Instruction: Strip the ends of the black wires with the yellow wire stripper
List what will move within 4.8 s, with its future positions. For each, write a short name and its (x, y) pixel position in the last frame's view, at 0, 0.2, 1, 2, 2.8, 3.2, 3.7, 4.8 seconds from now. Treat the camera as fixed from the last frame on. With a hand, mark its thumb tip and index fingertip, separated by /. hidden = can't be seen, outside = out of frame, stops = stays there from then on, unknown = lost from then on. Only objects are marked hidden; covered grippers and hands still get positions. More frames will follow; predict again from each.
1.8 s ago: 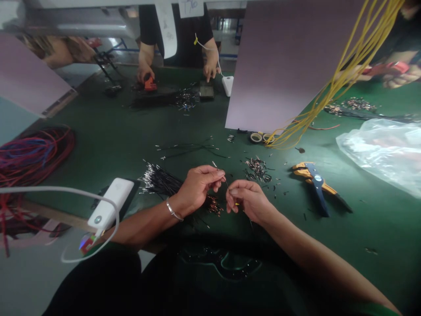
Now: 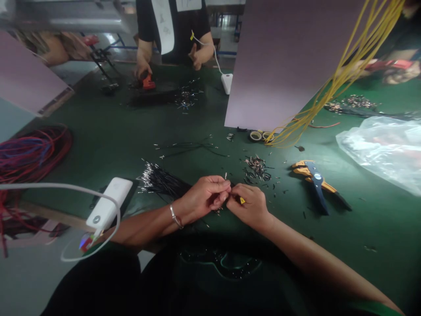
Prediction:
short black wire: (229, 188) (231, 190) (232, 192) (229, 176) (227, 177) (228, 177) (228, 178) (229, 190)
left hand: (233, 184)/(226, 192) (233, 188)/(226, 195) (235, 193)/(223, 198) (230, 181)/(234, 180) (227, 176)/(227, 176) (228, 179)/(227, 178) (227, 180)/(229, 182) (229, 194)/(229, 190)
right hand: (231, 195)/(230, 203) (232, 196)/(234, 208) (234, 196)/(236, 207) (232, 187)/(231, 191) (230, 190)/(228, 192) (229, 190)/(228, 192) (226, 193)/(226, 199) (230, 196)/(230, 207)

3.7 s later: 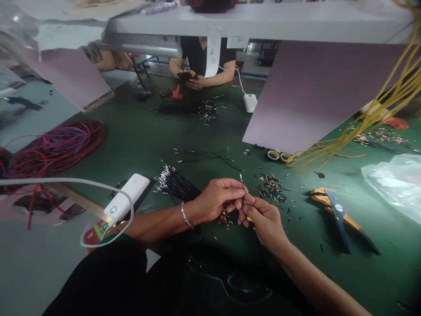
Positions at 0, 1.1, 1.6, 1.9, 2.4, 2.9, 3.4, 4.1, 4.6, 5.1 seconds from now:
short black wire: (245, 191) (245, 204) (234, 186) (232, 179) (243, 190) (246, 190) (251, 188) (251, 190) (255, 197) (256, 202)
left hand: (247, 193)/(247, 195) (245, 207)/(245, 204) (235, 195)/(235, 193) (233, 184)/(233, 183) (242, 191)/(244, 191) (246, 186)/(247, 186) (253, 184)/(253, 182) (255, 187)/(253, 187) (258, 199)/(258, 200) (256, 209)/(257, 204)
right hand: (242, 206)/(240, 212) (244, 210)/(244, 221) (264, 195)/(262, 201) (247, 201)/(245, 205) (244, 204)/(244, 198) (249, 209)/(248, 211) (254, 207)/(252, 210) (250, 205)/(248, 208) (252, 209)/(247, 213) (256, 209)/(256, 222)

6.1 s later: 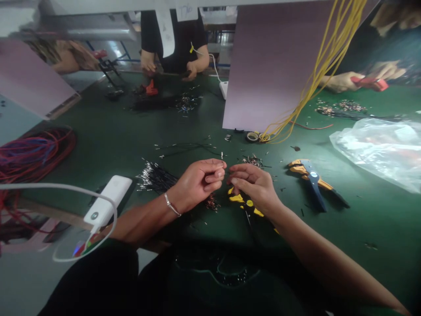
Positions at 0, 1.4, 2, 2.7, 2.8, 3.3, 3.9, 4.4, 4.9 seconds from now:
short black wire: (224, 165) (226, 166) (226, 167) (227, 167) (227, 167) (230, 169) (233, 174) stops
left hand: (224, 170)/(225, 169) (227, 164)/(229, 162) (229, 167)/(227, 165) (230, 170)/(227, 168) (230, 170)/(228, 169) (232, 169)/(236, 172) (234, 174)/(235, 174) (235, 179)/(235, 178) (233, 177)/(232, 177)
right hand: (232, 180)/(231, 173) (230, 180)/(230, 184) (231, 181)/(230, 185) (229, 183)/(230, 186) (230, 183)/(230, 187) (233, 184)/(233, 189) (235, 185)/(238, 194) (235, 185)/(238, 196) (238, 186)/(234, 194)

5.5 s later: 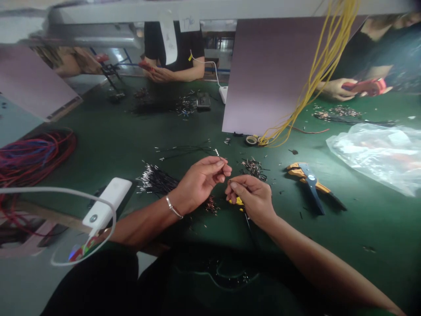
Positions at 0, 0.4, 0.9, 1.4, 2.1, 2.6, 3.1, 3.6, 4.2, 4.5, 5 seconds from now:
short black wire: (225, 167) (228, 174) (227, 174) (229, 175) (230, 180) (232, 183) (231, 181) (226, 173) (232, 184) (232, 185) (234, 188)
left hand: (225, 165)/(226, 164) (231, 175)/(230, 175) (233, 174)/(231, 173) (234, 177)/(233, 174) (237, 182)/(233, 178) (238, 186)/(230, 183) (234, 179)/(230, 177) (221, 161)/(222, 154) (230, 185)/(229, 192) (226, 188)/(224, 196) (231, 190)/(231, 199)
right hand: (232, 184)/(230, 185) (235, 184)/(231, 185) (234, 186)/(232, 185) (234, 185)/(232, 188) (235, 189)/(231, 193) (236, 192)/(230, 198) (236, 190)/(232, 194) (235, 185)/(230, 188) (237, 185)/(233, 192) (236, 188)/(233, 195) (240, 189)/(234, 196)

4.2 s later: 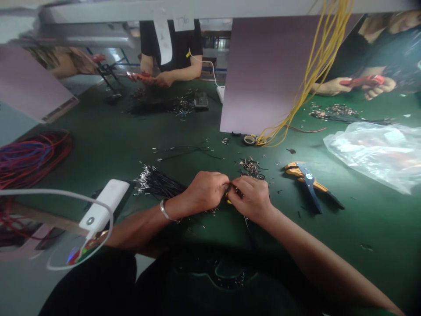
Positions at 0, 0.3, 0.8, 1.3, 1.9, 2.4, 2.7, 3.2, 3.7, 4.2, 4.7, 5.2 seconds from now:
short black wire: (230, 184) (229, 185) (232, 188) (233, 189) (236, 198) (228, 178) (226, 175) (225, 172) stops
left hand: (227, 185)/(227, 192) (224, 188)/(222, 197) (228, 191)/(228, 199) (231, 193)/(231, 200) (233, 202)/(234, 205) (230, 182)/(229, 186) (225, 179)/(229, 180) (225, 180)/(229, 178) stops
right hand: (234, 186)/(231, 192) (233, 188)/(230, 196) (238, 190)/(232, 197) (239, 191)/(234, 199) (259, 172)/(254, 173) (250, 165)/(245, 165) (254, 162)/(247, 159) (252, 163)/(248, 165) (254, 164)/(248, 162) (252, 163)/(250, 169) (249, 165)/(247, 170) (249, 165)/(249, 172)

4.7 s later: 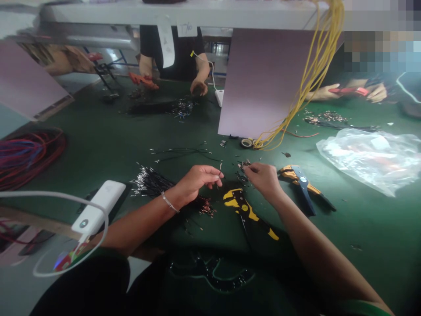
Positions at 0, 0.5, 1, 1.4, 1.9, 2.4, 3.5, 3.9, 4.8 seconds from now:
short black wire: (220, 173) (222, 173) (223, 173) (221, 174) (221, 175) (223, 174) (218, 172) (224, 180) (228, 189)
yellow and black wire stripper: (246, 211) (246, 211) (246, 211) (246, 211) (246, 211) (242, 213) (258, 193) (243, 188) (237, 192)
left hand: (220, 178)/(223, 178) (222, 180)/(224, 179) (222, 180)/(225, 179) (221, 178)/(225, 177) (221, 178)/(225, 176) (222, 181)/(226, 178) (221, 173)/(220, 176) (226, 181)/(225, 183) (231, 188)/(230, 188)
right hand: (247, 167)/(245, 173) (247, 168)/(246, 175) (244, 170)/(244, 176) (243, 169)/(246, 177) (246, 225)/(257, 222) (241, 223)/(245, 223) (250, 210)/(246, 205) (239, 201)/(244, 206) (237, 214)/(236, 197)

